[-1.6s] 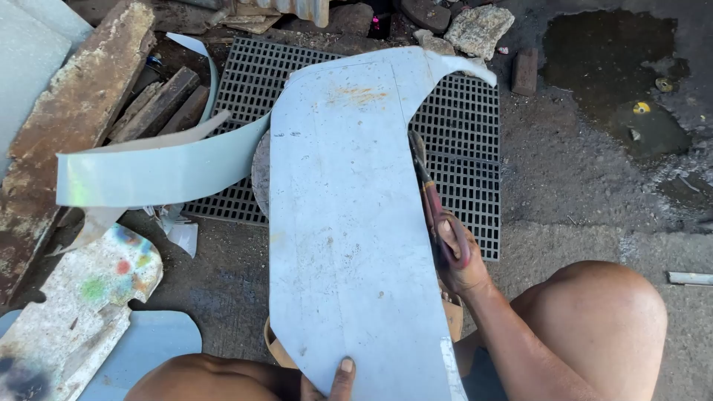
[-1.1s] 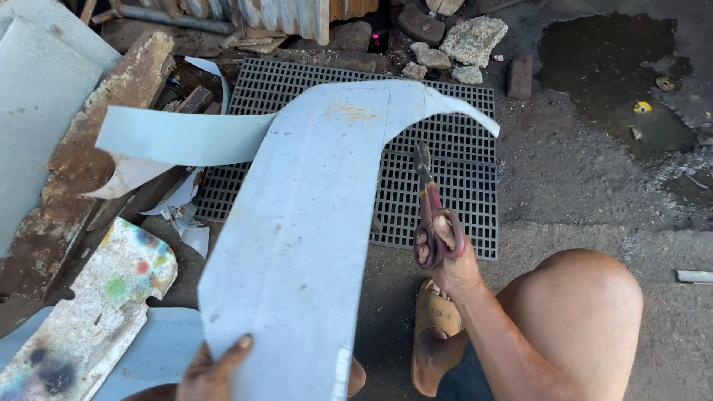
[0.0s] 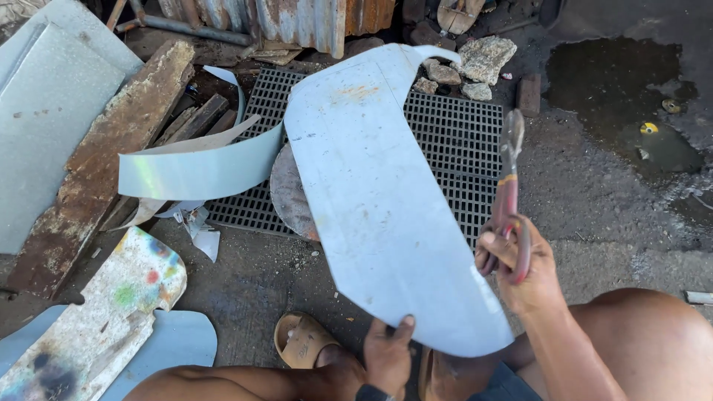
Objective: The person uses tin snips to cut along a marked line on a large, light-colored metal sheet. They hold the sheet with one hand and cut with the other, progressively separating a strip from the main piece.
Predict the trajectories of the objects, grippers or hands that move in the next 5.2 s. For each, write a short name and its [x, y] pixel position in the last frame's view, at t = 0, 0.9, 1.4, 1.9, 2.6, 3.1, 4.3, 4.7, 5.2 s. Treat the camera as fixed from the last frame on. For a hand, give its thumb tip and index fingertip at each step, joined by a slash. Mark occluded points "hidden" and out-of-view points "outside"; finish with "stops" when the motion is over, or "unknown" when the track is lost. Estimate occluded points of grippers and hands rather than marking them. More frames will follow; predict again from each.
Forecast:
large pale blue metal sheet: [379, 189] [368, 159] [352, 142] [369, 109] [382, 115] [385, 132] [385, 133] [377, 119] [372, 127]
red-handled tin snips: [507, 200] [426, 221] [439, 188] [404, 182] [391, 184] [387, 185] [373, 207] [375, 206] [382, 217]
left hand: [410, 318]/[404, 308] [266, 200]/[234, 191] [242, 186]/[227, 187] [276, 183]/[269, 190] [311, 216]/[313, 216] [338, 213]/[323, 207] [279, 74]/[270, 73] [258, 77]/[251, 69] [265, 110]/[254, 121]
right hand: [486, 238]/[490, 224] [421, 254]/[438, 225] [436, 231]/[456, 197] [419, 227]/[423, 184] [408, 218]/[416, 184] [400, 219]/[407, 189] [392, 237]/[395, 204] [392, 235]/[396, 202] [395, 242]/[395, 211]

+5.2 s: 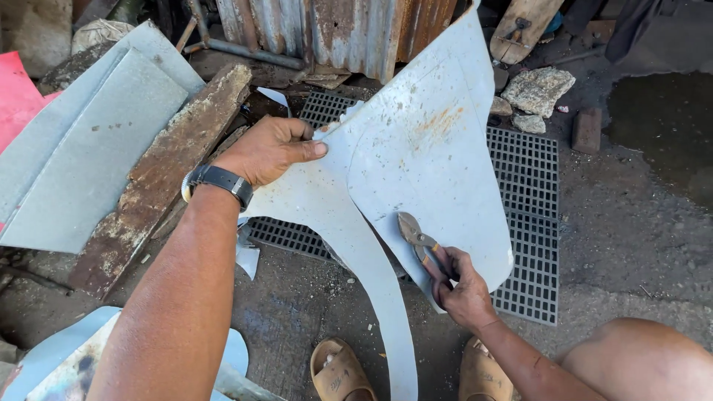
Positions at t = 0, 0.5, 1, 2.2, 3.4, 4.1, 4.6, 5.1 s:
large pale blue metal sheet: [429, 167] [433, 175] [438, 178] [420, 188] [429, 197] [431, 200] [430, 194] [437, 194]
red-handled tin snips: [428, 256] [432, 257] [434, 261] [448, 268] [431, 289] [445, 285] [421, 271] [415, 271]
left hand: [326, 149]/[314, 158] [325, 162]/[322, 141] [321, 167]/[314, 143] [344, 223]/[336, 210] [330, 184]/[324, 163] [329, 186]/[324, 165] [323, 179]/[321, 166] [326, 178]/[321, 165]
right hand: [441, 285]/[443, 252] [439, 282]/[447, 253] [439, 281]/[450, 255] [450, 284]/[456, 252] [455, 324]/[422, 292] [474, 312]/[439, 280] [444, 307]/[417, 285] [415, 308]/[410, 277]

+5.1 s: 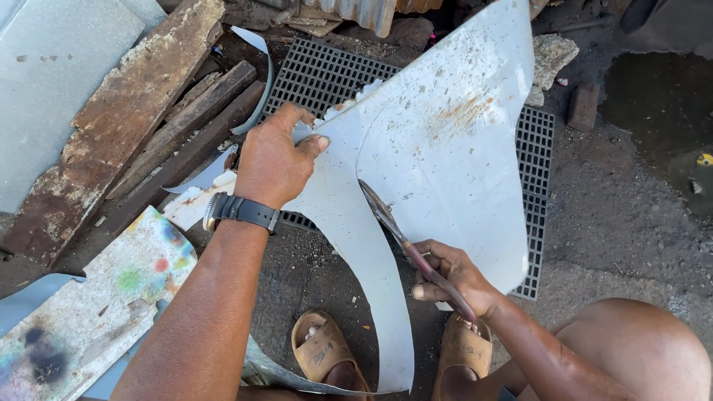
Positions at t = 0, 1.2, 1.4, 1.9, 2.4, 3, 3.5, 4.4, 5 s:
large pale blue metal sheet: [448, 167] [449, 166] [449, 165] [439, 167] [442, 167] [449, 170] [433, 137] [404, 159] [415, 166]
red-handled tin snips: [412, 251] [415, 242] [416, 243] [405, 247] [405, 246] [408, 253] [404, 243] [376, 310] [348, 282]
left hand: [318, 140]/[313, 125] [321, 146]/[318, 130] [322, 142]/[319, 127] [321, 139]/[312, 124] [328, 139]/[314, 123] [343, 163]/[318, 124] [313, 154]/[283, 131] [288, 203]/[251, 185] [298, 197]/[265, 183]
right hand: [411, 291]/[405, 257] [422, 283]/[404, 250] [414, 286]/[408, 242] [399, 286]/[414, 254] [397, 286]/[420, 254] [400, 301]/[419, 263] [405, 293]/[429, 238] [393, 368]/[362, 319] [343, 335]/[344, 273]

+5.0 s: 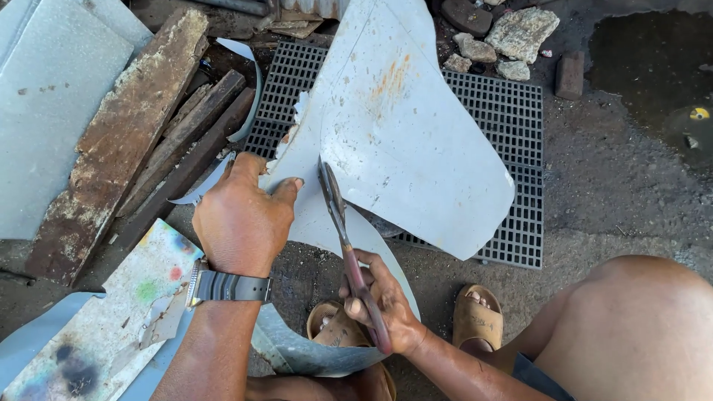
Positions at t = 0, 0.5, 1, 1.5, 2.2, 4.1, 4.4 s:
large pale blue metal sheet: [401, 143] [404, 139] [403, 143] [410, 141] [399, 151] [351, 165] [349, 164]
red-handled tin snips: [351, 258] [350, 246] [354, 243] [345, 243] [338, 249] [426, 321] [430, 314]
left hand: [295, 184]/[263, 174] [303, 185]/[269, 175] [308, 185]/[275, 178] [298, 184]/[270, 169] [292, 169]/[277, 179] [183, 174]/[166, 186] [182, 178]/[163, 189]
right hand: [350, 305]/[347, 252] [340, 294]/[348, 230] [350, 289]/[349, 240] [335, 299]/[350, 230] [331, 298]/[339, 253] [439, 358]/[423, 337] [434, 351]/[429, 339]

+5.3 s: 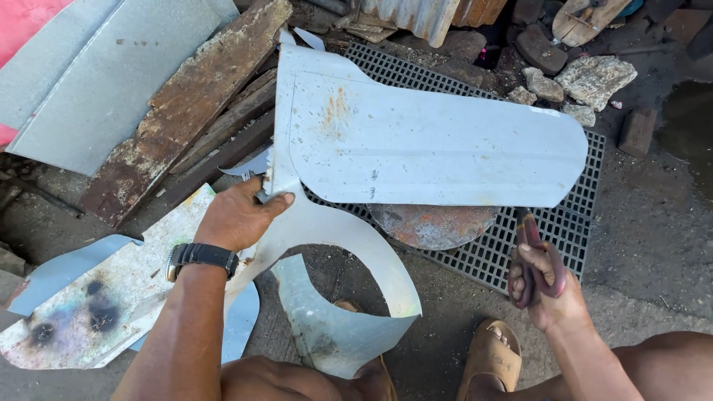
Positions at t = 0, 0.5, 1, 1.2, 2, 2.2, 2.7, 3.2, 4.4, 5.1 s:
red-handled tin snips: [530, 247] [522, 298] [373, 265] [366, 261] [357, 249] [356, 246] [364, 241] [367, 240] [374, 246] [379, 245]
left hand: [290, 195]/[260, 183] [294, 193]/[264, 162] [292, 199]/[266, 162] [293, 199]/[268, 161] [292, 192]/[268, 159] [297, 191]/[274, 158] [310, 197]/[290, 161] [310, 187]/[296, 166] [316, 186]/[296, 167] [308, 174]/[290, 160]
right hand: [520, 248]/[519, 245] [536, 323]/[504, 313] [391, 311]/[372, 289] [377, 298]/[373, 284] [363, 291]/[354, 259] [364, 285]/[357, 269] [367, 281]/[365, 236] [370, 280]/[367, 241] [379, 289]/[372, 241] [382, 286]/[381, 245]

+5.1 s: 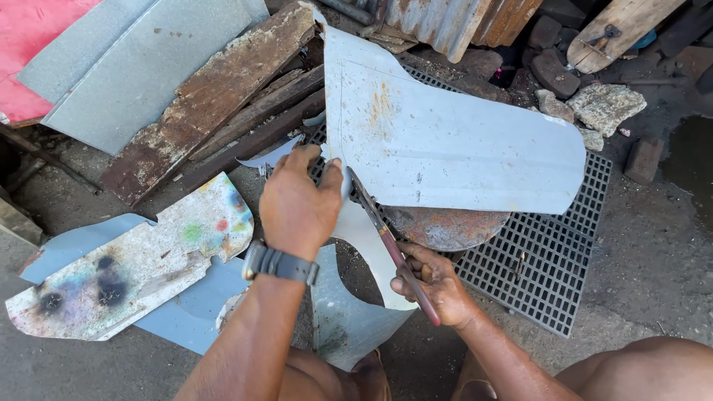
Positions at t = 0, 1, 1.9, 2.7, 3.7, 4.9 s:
red-handled tin snips: [392, 245] [387, 260] [407, 283] [412, 269] stops
left hand: [339, 168]/[322, 155] [345, 219]/[327, 205] [341, 182]/[328, 200] [345, 183]/[335, 197] [351, 183]/[344, 193] [376, 195]/[343, 171]
right hand: [393, 284]/[394, 245] [383, 290]/[387, 256] [425, 321]/[402, 282] [422, 308]/[412, 262] [413, 302]/[411, 253] [453, 294]/[417, 254]

